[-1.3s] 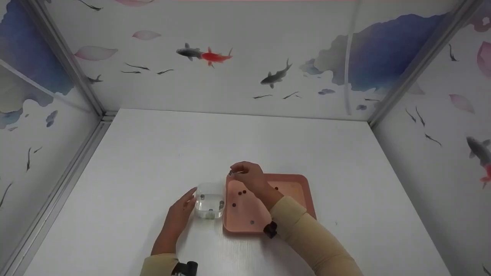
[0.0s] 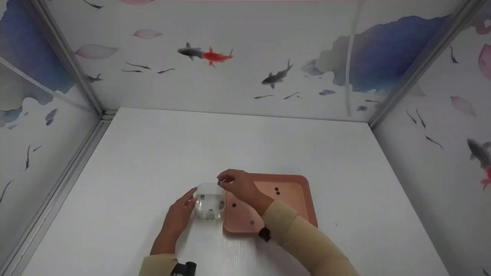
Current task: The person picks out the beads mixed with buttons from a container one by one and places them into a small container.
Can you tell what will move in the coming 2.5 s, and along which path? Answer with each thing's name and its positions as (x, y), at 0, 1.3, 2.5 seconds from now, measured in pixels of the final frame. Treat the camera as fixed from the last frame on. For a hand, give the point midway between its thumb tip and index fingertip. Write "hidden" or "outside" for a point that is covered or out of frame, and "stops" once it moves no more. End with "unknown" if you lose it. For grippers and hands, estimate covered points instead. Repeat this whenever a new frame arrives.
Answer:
small glass bead: (219, 183) (212, 191) hidden
right hand: (222, 182) (214, 191) (213, 195)

